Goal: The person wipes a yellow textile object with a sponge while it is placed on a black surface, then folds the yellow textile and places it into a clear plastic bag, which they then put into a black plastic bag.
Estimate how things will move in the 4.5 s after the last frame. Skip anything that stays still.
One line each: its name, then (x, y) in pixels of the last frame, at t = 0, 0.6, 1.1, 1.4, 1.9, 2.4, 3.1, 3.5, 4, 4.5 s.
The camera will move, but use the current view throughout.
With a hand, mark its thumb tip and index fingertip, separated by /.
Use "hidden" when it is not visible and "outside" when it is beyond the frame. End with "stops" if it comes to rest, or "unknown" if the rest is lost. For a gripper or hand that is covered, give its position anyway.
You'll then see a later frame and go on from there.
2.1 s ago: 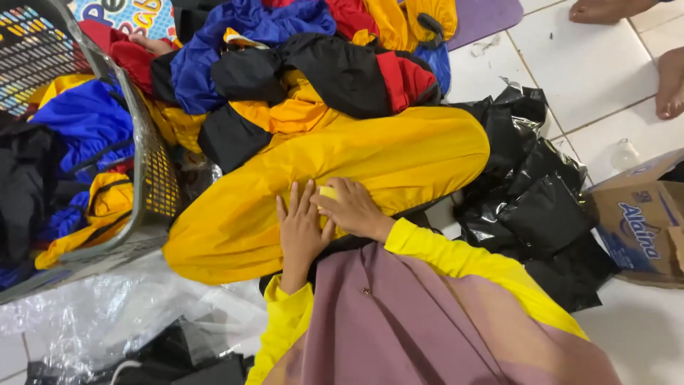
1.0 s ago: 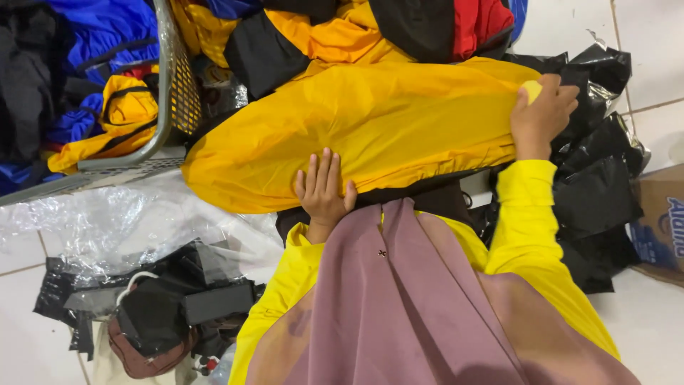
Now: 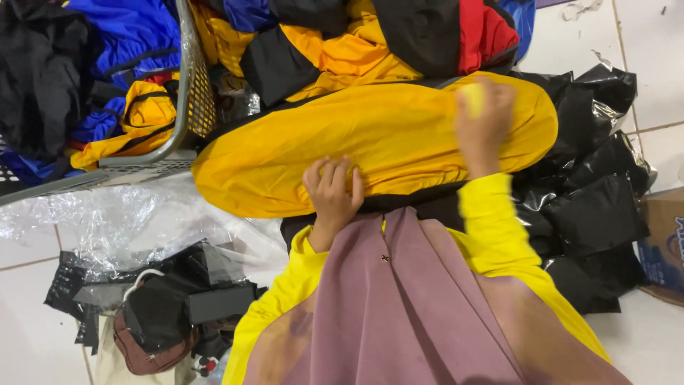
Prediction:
yellow sponge: (471, 99) (547, 111) (409, 146) (556, 113) (404, 133) (396, 110) (398, 90) (252, 132) (316, 93) (274, 60)
left hand: (355, 170)/(350, 160) (306, 137)/(298, 124) (290, 142)/(285, 129) (296, 146)/(279, 129) (298, 148)/(271, 128) (218, 156)/(197, 144) (210, 155)/(197, 144) (209, 157)/(197, 147) (206, 154)/(194, 146) (203, 155)/(191, 144)
right hand: (463, 94)/(476, 84) (538, 110)/(558, 104) (398, 146)/(410, 139) (549, 109)/(566, 108) (393, 132)/(409, 121) (388, 112)/(400, 95) (392, 91)/(406, 85) (241, 150)/(235, 131) (350, 103)/(349, 93) (272, 85)/(261, 51)

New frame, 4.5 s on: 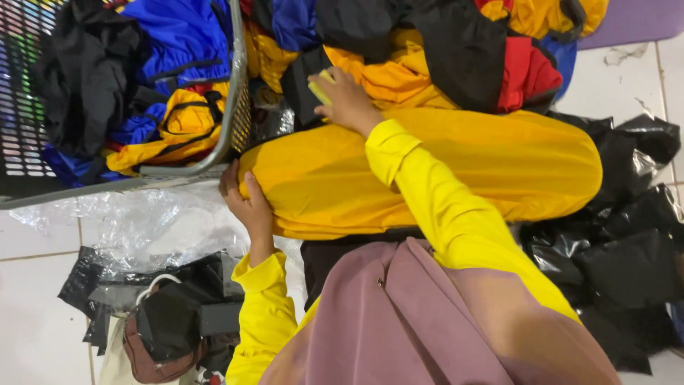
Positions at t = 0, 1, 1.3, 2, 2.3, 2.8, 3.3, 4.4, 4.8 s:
yellow sponge: (322, 87) (446, 137) (345, 182) (540, 167) (386, 188) (581, 171) (486, 163) (524, 160) (521, 156)
left hand: (246, 176)/(235, 163) (247, 172)/(238, 158) (247, 175)/(239, 161) (254, 178)/(233, 173) (378, 184)/(385, 161) (404, 196)/(391, 162) (428, 237)/(431, 233) (407, 250)/(397, 231) (238, 224)/(243, 220)
right hand: (316, 110)/(310, 78) (436, 142)/(434, 125) (342, 193)/(336, 170) (527, 170)/(540, 149) (384, 201)/(383, 199) (574, 178)/(591, 156) (476, 164)/(479, 157) (519, 172)/(531, 148) (516, 166)/(516, 149)

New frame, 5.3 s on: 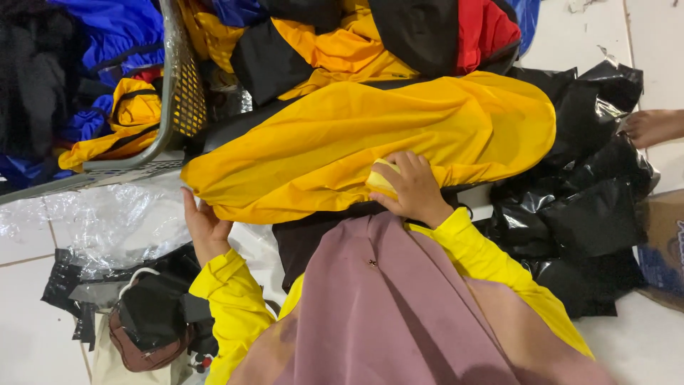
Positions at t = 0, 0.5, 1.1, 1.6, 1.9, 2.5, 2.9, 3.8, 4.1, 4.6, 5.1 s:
yellow fabric seat cover: (374, 141) (378, 139) (432, 131) (457, 137) (457, 131) (437, 96) (397, 103) (445, 135) (450, 134) (386, 140) (373, 125)
yellow sponge: (382, 179) (383, 185) (416, 174) (535, 141) (591, 145) (582, 49) (664, 13) (679, 121) outside outside (572, 157)
left hand: (183, 189)/(208, 179) (158, 183)/(165, 179) (271, 168)/(271, 172) (340, 188)/(340, 184) (341, 167)/(346, 159) (334, 157)/(346, 145) (218, 139)/(183, 101) (305, 186)/(291, 179) (204, 184)/(208, 203) (169, 169)/(137, 109) (255, 198)/(223, 173)
right hand: (369, 196)/(372, 167) (368, 204)/(368, 177) (405, 187)/(404, 166) (539, 137)/(538, 131) (587, 132)/(610, 130) (573, 56)/(595, 34) (645, 52)/outside (647, 124)/(683, 101) outside (676, 51)/outside (534, 159)/(575, 139)

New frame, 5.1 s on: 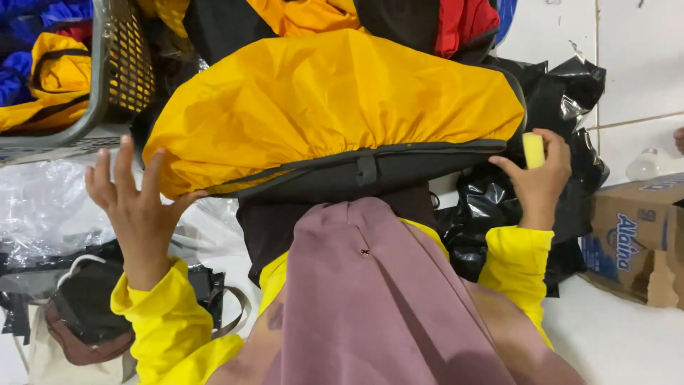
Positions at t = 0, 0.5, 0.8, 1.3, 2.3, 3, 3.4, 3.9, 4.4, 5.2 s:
yellow fabric seat cover: (337, 105) (324, 100) (323, 109) (324, 112) (340, 127) (334, 121) (332, 130) (341, 130) stops
yellow sponge: (533, 150) (360, 119) (363, 62) (406, 100) (422, 122) (271, 141) (316, 95) (267, 132) (265, 129) (320, 123)
left hand: (201, 181)/(160, 151) (380, 186)/(369, 144) (382, 189)/(367, 145) (380, 182)/(366, 147) (344, 178)/(322, 145) (305, 167)/(265, 129) (301, 171)/(269, 137) (249, 170)/(200, 136) (256, 174)/(225, 127) (287, 156)/(269, 120)
right hand: (497, 150)/(537, 131) (350, 132)/(350, 109) (353, 79)/(351, 63) (400, 105)/(404, 89) (417, 135)/(419, 108) (273, 147)/(263, 122) (309, 111)/(308, 85) (259, 147)/(254, 120) (267, 138)/(264, 114) (322, 133)/(319, 105)

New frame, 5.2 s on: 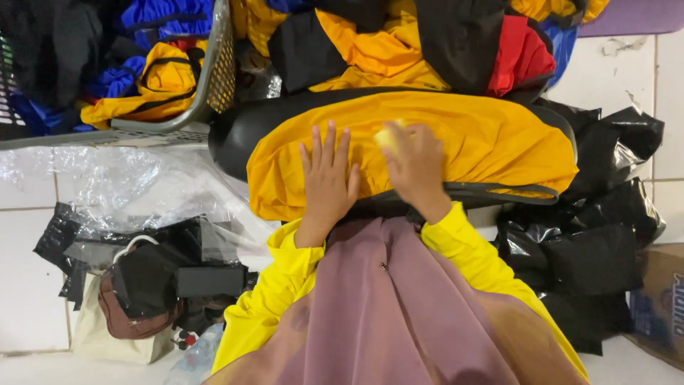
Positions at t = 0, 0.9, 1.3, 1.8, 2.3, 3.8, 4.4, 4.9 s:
yellow fabric seat cover: (411, 144) (411, 147) (396, 140) (403, 137) (408, 141) (387, 147) (383, 149) (384, 154)
yellow sponge: (389, 137) (580, 177) (571, 179) (594, 184) (620, 178) (483, 167) (512, 135) (500, 130)
left hand: (352, 164)/(343, 129) (397, 207)/(402, 165) (380, 193)/(388, 169) (397, 185)/(406, 158) (488, 212)/(507, 176) (467, 212)/(475, 188) (460, 198)/(467, 194) (460, 199)/(466, 195)
right hand: (390, 146)/(391, 121) (571, 169)/(592, 169) (530, 176)/(576, 164) (564, 177)/(596, 170) (571, 168)/(614, 165) (475, 169)/(483, 154) (497, 136)/(502, 126) (491, 128)/(496, 119)

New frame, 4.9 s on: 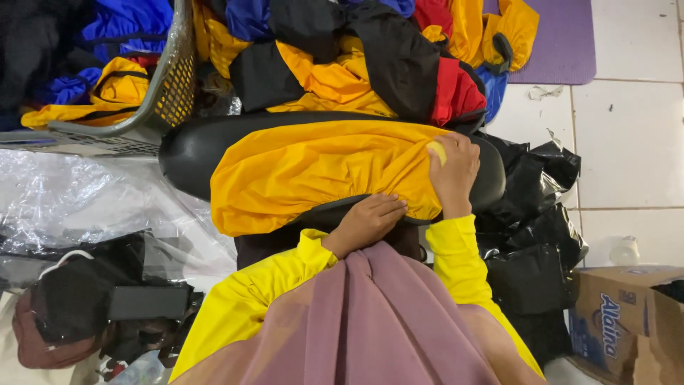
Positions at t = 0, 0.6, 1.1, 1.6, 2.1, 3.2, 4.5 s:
yellow fabric seat cover: (331, 169) (338, 166) (331, 165) (355, 153) (365, 152) (359, 155) (370, 159)
yellow sponge: (436, 152) (411, 171) (409, 172) (407, 175) (404, 175) (295, 188) (434, 157)
left hand: (400, 213)/(406, 209) (228, 212)/(193, 207) (212, 217)/(206, 214) (324, 181)/(315, 172) (387, 214)/(386, 175) (378, 217)/(371, 184) (388, 220)/(381, 187)
right hand: (428, 149)/(432, 141) (388, 179)/(403, 158) (388, 177)/(402, 160) (388, 176)/(399, 158) (388, 178)/(398, 160) (287, 193)/(293, 179) (431, 160)/(435, 156)

